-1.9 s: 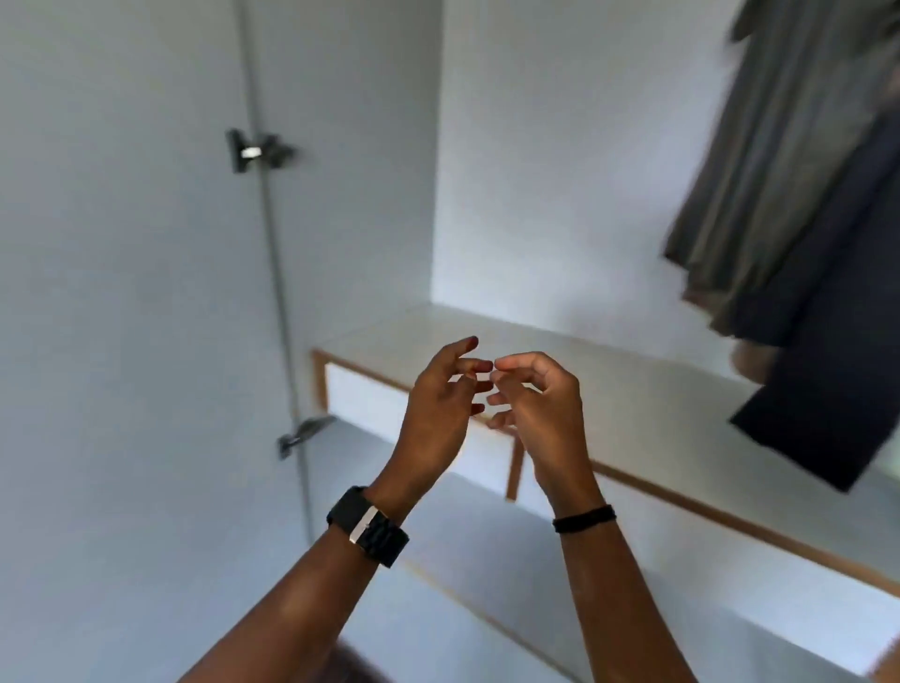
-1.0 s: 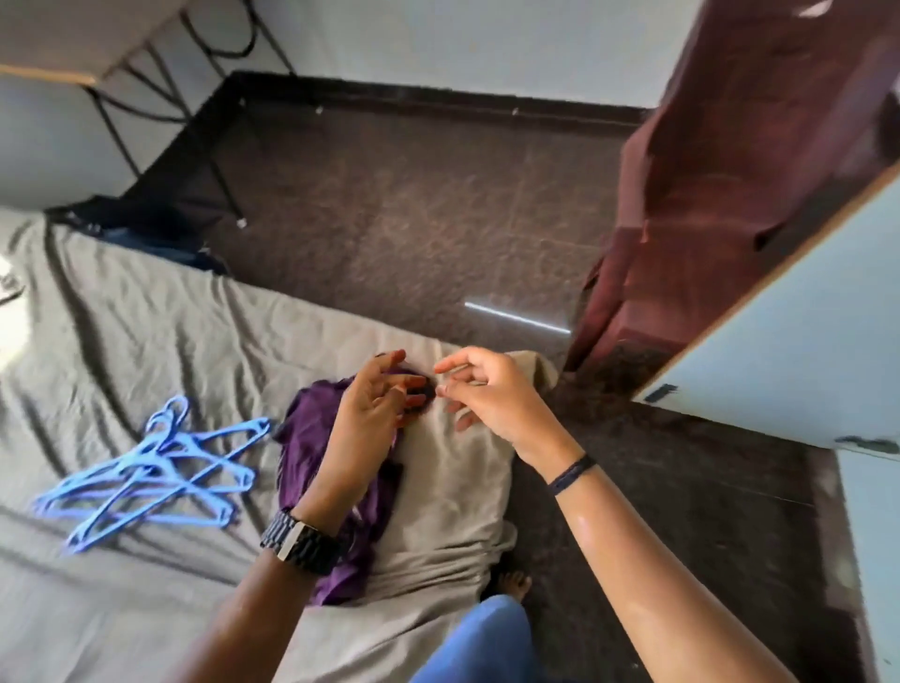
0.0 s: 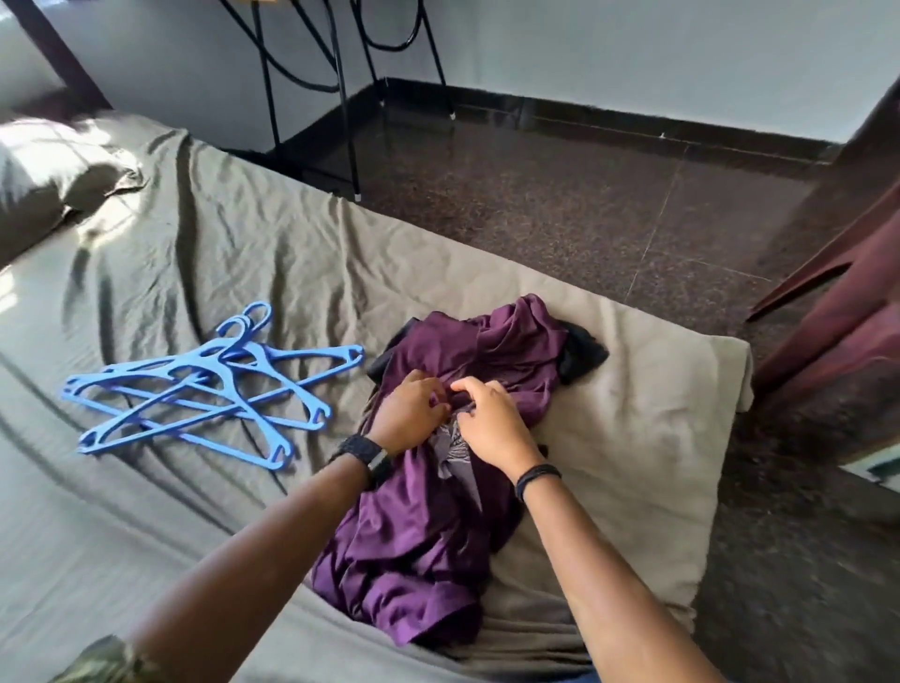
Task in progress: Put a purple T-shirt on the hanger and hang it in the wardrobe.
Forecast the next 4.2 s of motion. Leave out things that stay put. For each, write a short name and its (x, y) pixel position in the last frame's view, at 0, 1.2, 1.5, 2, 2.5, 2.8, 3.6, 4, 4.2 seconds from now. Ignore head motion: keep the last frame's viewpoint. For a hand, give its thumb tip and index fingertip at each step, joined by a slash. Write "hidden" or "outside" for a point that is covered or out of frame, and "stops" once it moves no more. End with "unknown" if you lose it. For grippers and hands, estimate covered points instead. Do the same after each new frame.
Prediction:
purple T-shirt with tree print: (439, 479) (392, 473) (411, 494) (413, 461) (424, 499) (418, 503) (400, 503) (400, 505) (408, 497)
left hand: (448, 407)/(442, 396) (443, 341)/(430, 342) (476, 370)/(494, 386) (409, 225)/(390, 223) (398, 380)/(396, 361) (496, 366)/(483, 321) (452, 389)/(466, 349) (403, 422)/(413, 406) (401, 428)/(415, 363)
right hand: (465, 412)/(450, 385) (500, 369)/(499, 377) (575, 328)/(569, 348) (637, 321)/(682, 291) (433, 484)/(425, 457) (506, 417)/(505, 396) (475, 400)/(484, 378) (499, 420)/(474, 434) (498, 411)/(494, 401)

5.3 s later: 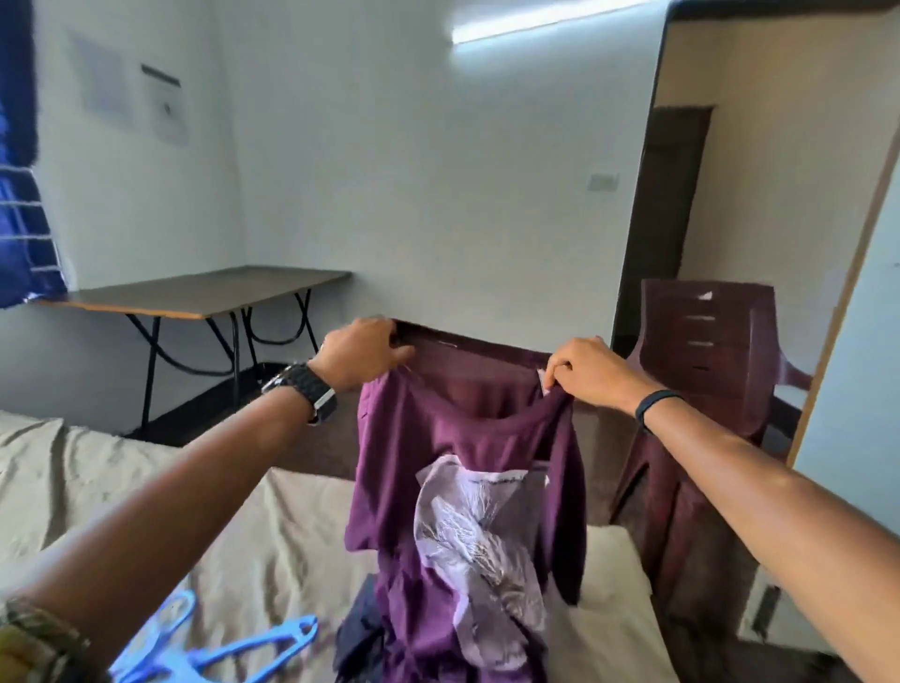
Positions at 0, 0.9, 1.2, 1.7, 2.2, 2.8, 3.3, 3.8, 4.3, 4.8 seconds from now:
purple T-shirt with tree print: (464, 514) (622, 195) (703, 188) (671, 32) hidden (526, 455) (469, 670) outside outside outside
left hand: (410, 344)/(392, 339) outside (452, 2)/outside outside outside (427, 268)/(426, 284) (409, 481)/(397, 490) (389, 549)/(392, 536) (221, 676)/(238, 652) outside
right hand: (569, 365)/(548, 390) outside outside outside outside (590, 251)/(574, 266) (536, 491)/(541, 500) (502, 558)/(501, 530) (294, 623)/(277, 621) outside/(243, 680)

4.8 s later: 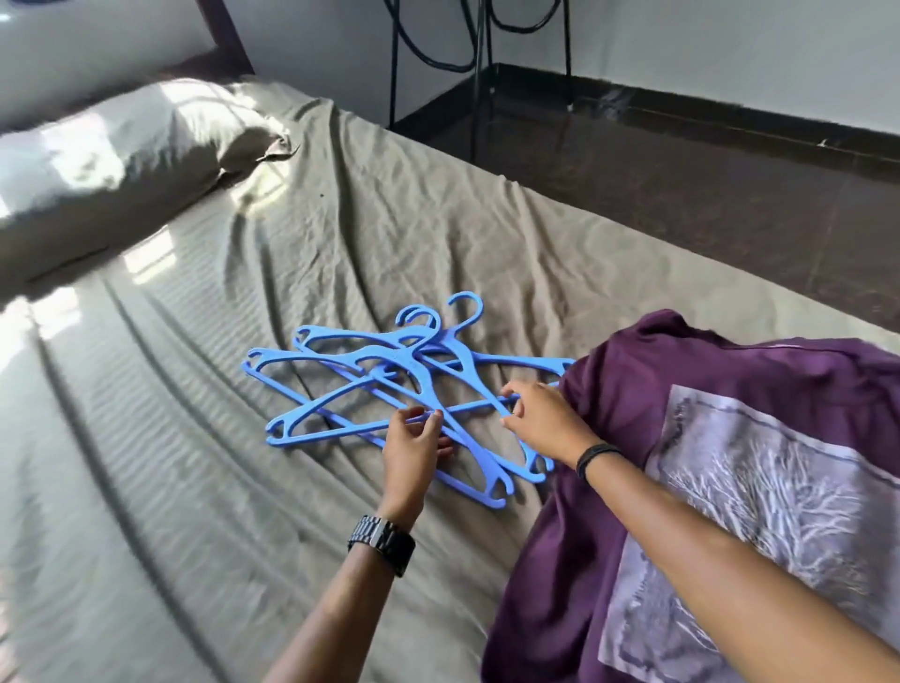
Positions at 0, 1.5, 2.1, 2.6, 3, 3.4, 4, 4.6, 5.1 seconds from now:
purple T-shirt with tree print: (731, 514) (731, 514) (701, 504) (697, 502) (718, 492) (734, 484) (708, 487) (716, 486) (754, 469)
blue plastic hanger: (433, 373) (654, 347) outside outside outside (823, 303) (759, 287) (767, 280) outside
left hand: (434, 413)/(429, 411) (641, 405)/(636, 417) (701, 325)/(702, 318) (687, 305)/(689, 305) (748, 273)/(746, 278) (755, 269)/(753, 269) (710, 273)/(720, 253) (697, 266)/(738, 257) (835, 246)/(862, 228)
right hand: (507, 415)/(506, 395) (724, 391)/(727, 405) outside outside outside (883, 326)/(877, 317) (839, 390)/(797, 370) outside outside

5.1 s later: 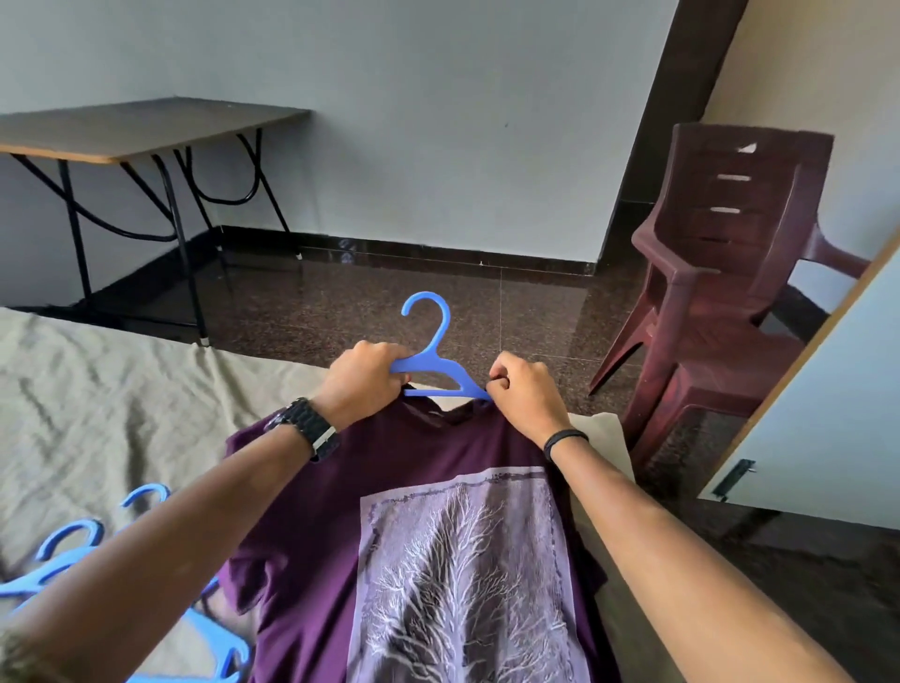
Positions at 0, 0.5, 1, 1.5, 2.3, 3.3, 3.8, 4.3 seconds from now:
purple T-shirt with tree print: (436, 549) (451, 432) (577, 296) (649, 226) outside hidden hidden hidden
blue plastic hanger: (429, 376) (449, 216) outside outside outside hidden hidden hidden
left hand: (401, 372)/(415, 355) (413, 209)/(428, 187) outside outside outside unknown
right hand: (503, 382)/(495, 380) (596, 230)/(582, 220) outside/(846, 9) outside outside unknown

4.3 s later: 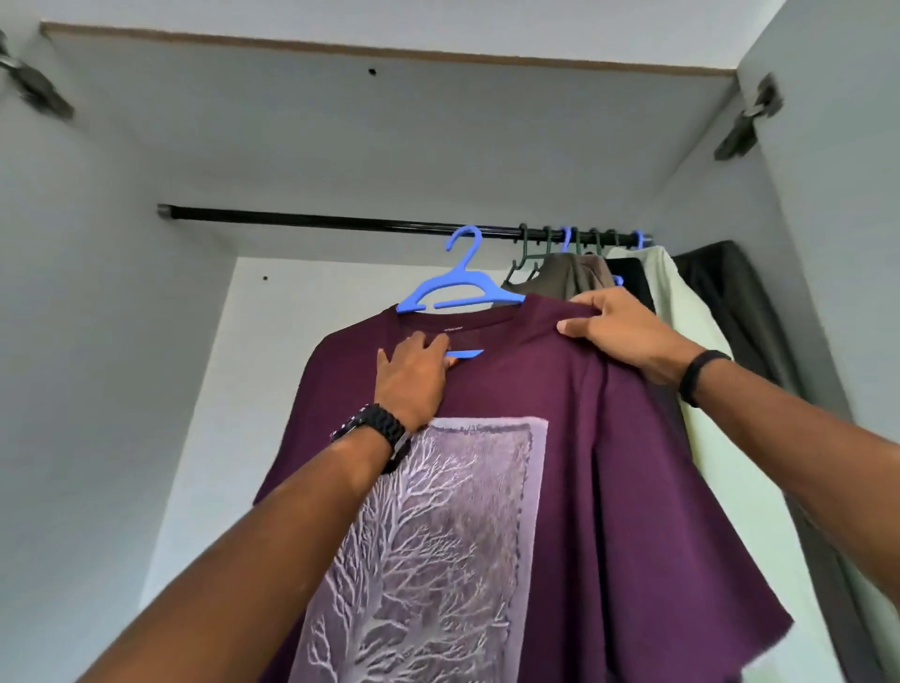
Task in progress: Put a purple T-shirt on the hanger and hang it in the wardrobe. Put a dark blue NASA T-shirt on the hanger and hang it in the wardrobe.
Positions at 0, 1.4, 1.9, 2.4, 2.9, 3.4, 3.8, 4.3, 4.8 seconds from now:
purple T-shirt with tree print: (485, 507) (523, 414) (509, 441) (542, 471) (542, 471) hidden hidden hidden hidden
blue plastic hanger: (458, 292) (508, 283) (511, 277) (511, 277) hidden hidden hidden hidden hidden
left hand: (450, 356)/(440, 354) (523, 358)/(519, 349) (514, 388)/(515, 369) (502, 537)/(505, 505) unknown
right hand: (557, 326)/(553, 333) (547, 282)/(553, 283) (547, 381)/(553, 359) (541, 551)/(544, 520) unknown

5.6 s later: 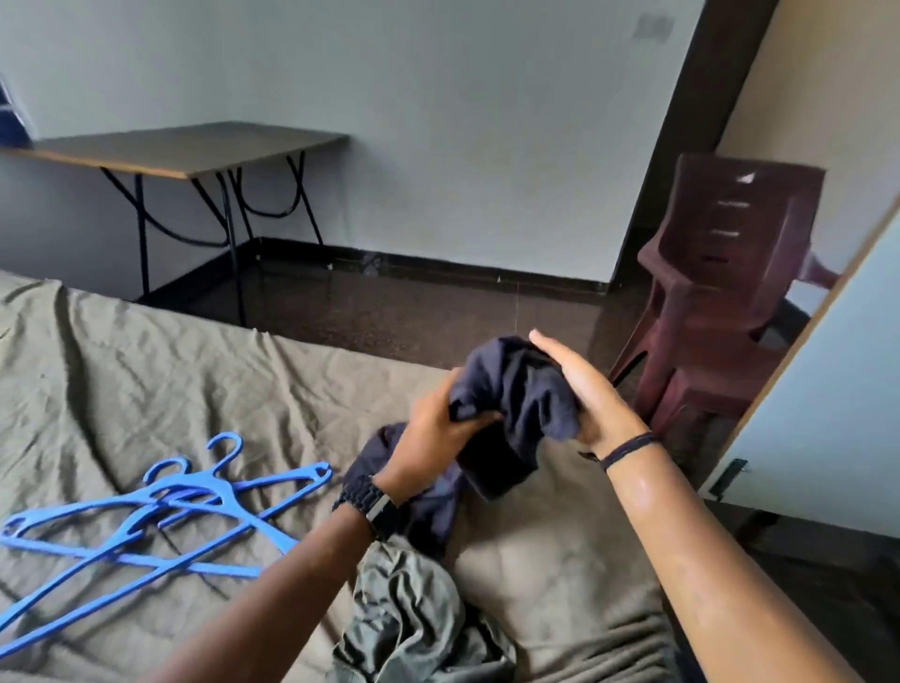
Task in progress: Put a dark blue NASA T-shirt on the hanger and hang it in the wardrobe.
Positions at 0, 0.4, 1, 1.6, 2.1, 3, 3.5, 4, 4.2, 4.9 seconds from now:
dark blue NASA T-shirt: (485, 423) (508, 330) (632, 241) (520, 239) (580, 381) (516, 365) (573, 329) (635, 334) (589, 308) (549, 226)
left hand: (503, 413)/(489, 375) (504, 144)/(521, 162) outside outside (542, 213)/(552, 189) (460, 200)/(453, 179) (585, 110)/(596, 110) (657, 79)/(666, 77) (603, 3)/(598, 3) outside
right hand: (524, 336)/(502, 354) (670, 129)/(662, 88) outside (660, 185)/(659, 186) (546, 173)/(558, 178) (637, 229)/(645, 220) (738, 219)/(739, 202) (654, 25)/(670, 13) (656, 170)/(652, 159) (662, 210)/(639, 194)

